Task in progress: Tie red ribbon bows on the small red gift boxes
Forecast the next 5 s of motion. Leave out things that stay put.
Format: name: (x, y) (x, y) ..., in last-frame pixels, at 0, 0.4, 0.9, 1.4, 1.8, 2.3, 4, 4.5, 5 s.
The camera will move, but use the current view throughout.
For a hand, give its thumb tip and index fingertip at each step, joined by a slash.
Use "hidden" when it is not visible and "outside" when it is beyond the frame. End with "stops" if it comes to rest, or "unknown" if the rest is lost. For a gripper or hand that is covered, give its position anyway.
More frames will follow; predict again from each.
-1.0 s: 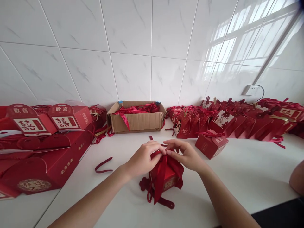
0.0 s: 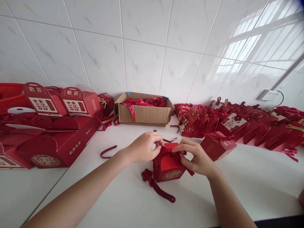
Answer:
small red gift box: (169, 165) (168, 166) (167, 166) (167, 167) (167, 168) (168, 167) (213, 150) stops
red satin ribbon: (166, 152) (162, 158) (163, 158) (174, 154) (173, 153) (175, 155) (222, 141) stops
small red gift box: hidden hidden hidden hidden hidden hidden (57, 152) (92, 141) (145, 139)
dark red flower-ended strap: (158, 189) (158, 189) (158, 189) (158, 189) (158, 189) (158, 189) (158, 189) (158, 189) (160, 195)
left hand: (160, 146)/(164, 150) (166, 148)/(160, 151) (166, 146)/(161, 147) (173, 151)/(170, 151) (173, 154)/(169, 152) (173, 152)/(159, 150) (62, 156)/(44, 142) (93, 151)/(83, 136) (159, 214)/(167, 200)
right hand: (184, 157)/(170, 152) (180, 158)/(165, 158) (180, 161)/(164, 163) (178, 147)/(184, 147) (176, 145)/(185, 147) (179, 145)/(188, 148) (166, 147)/(167, 137) (171, 143)/(168, 144) (175, 143)/(174, 135)

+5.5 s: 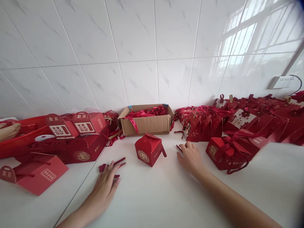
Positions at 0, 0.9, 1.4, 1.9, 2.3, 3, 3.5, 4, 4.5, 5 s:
small red gift box: (149, 150) (149, 150) (149, 150) (149, 150) (149, 150) (149, 150) (148, 148) (150, 152) (157, 155) (152, 154)
red satin ribbon: hidden (109, 137) (145, 140) (156, 132) (171, 114) (204, 138) (190, 160) (183, 167) (183, 170) (167, 170)
left hand: (116, 178)/(120, 165) (107, 132)/(108, 134) (143, 128)/(139, 136) (135, 121)/(138, 117) (125, 130)/(130, 123) (130, 145)/(139, 135) (148, 146)/(145, 139) (151, 147)/(153, 141) (159, 142)/(162, 138) (158, 133)/(160, 130)
right hand: (179, 152)/(179, 148) (173, 155)/(171, 150) (143, 126)/(141, 126) (185, 130)/(181, 137) (227, 100)/(240, 87) (253, 94)/(256, 84) (183, 111)/(185, 121) (161, 138)/(171, 143) (162, 143)/(172, 148) (160, 133)/(158, 135)

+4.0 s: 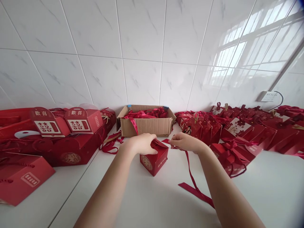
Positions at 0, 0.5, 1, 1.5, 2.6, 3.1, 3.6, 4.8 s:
small red gift box: (154, 157) (163, 160) (161, 160) (168, 162) (165, 162) stops
red satin ribbon: (191, 174) (191, 177) (176, 177) (185, 168) (175, 156) (175, 156) (169, 150) (165, 147)
left hand: (157, 152)/(157, 145) (165, 147)/(167, 142) (167, 137)/(169, 135) (166, 129)/(163, 126) (155, 143)/(156, 138) (155, 144)/(156, 138) (158, 142)/(158, 144) (147, 146)/(145, 149)
right hand: (167, 142)/(177, 148) (168, 148)/(178, 154) (168, 138)/(164, 139) (172, 131)/(172, 139) (161, 142)/(166, 149) (162, 142)/(165, 150) (159, 141)/(162, 150) (190, 152)/(188, 152)

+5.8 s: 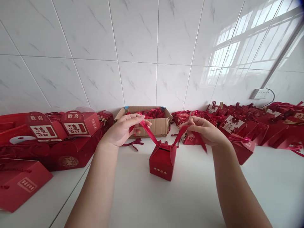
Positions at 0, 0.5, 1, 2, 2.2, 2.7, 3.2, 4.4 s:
small red gift box: (162, 162) (164, 161) (165, 161) (166, 174) (168, 176) (171, 177) stops
red satin ribbon: (155, 141) (154, 136) (154, 135) (156, 135) (157, 135) (157, 136) (156, 137) (161, 135)
left hand: (145, 116)/(145, 124) (146, 115)/(146, 119) (141, 108)/(150, 116) (157, 120)/(156, 115) (157, 120)/(157, 116) (157, 121)/(158, 117) (156, 120)/(155, 116) (159, 119)/(151, 113)
right hand: (187, 127)/(194, 127) (190, 115)/(190, 117) (187, 113)/(187, 117) (188, 117)/(190, 112) (187, 118)/(189, 112) (194, 113)/(194, 109) (190, 115)/(191, 114) (200, 110)/(201, 110)

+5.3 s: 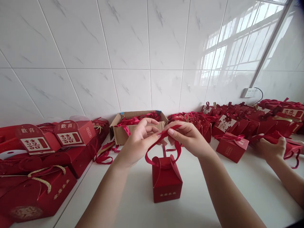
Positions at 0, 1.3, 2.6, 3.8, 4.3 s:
red satin ribbon: (162, 136) (165, 166) (165, 169) (168, 163) (165, 163)
left hand: (163, 131)/(160, 126) (116, 165)/(127, 157) (161, 171)/(147, 173) (159, 160)/(154, 166) (160, 157)/(161, 160)
right hand: (169, 132)/(162, 134) (208, 162)/(209, 165) (183, 167)/(187, 173) (169, 157)/(170, 162) (166, 164)/(166, 170)

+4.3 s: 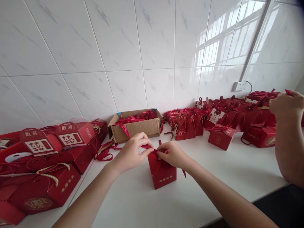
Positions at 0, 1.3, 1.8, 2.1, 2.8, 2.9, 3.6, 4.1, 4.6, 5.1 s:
small red gift box: (162, 170) (162, 173) (162, 171) (160, 173) (158, 179) stops
red satin ribbon: (158, 153) (160, 155) (160, 153) (161, 155) (161, 161) (160, 163) (158, 161) (154, 165) (155, 168) (154, 169)
left hand: (153, 147)/(153, 150) (157, 155)/(157, 158) (156, 153)/(155, 153) (158, 157)/(160, 155) (157, 160)/(161, 161) (156, 160)/(161, 162) (156, 162)/(156, 160) (150, 158)/(153, 161) (155, 163)/(152, 167) (155, 164)/(153, 168)
right hand: (159, 154)/(159, 159) (163, 155)/(160, 158) (160, 155)/(158, 160) (160, 154)/(156, 158) (167, 162)/(166, 154) (164, 160)/(164, 153) (164, 159)/(158, 162) (164, 167)/(152, 171) stops

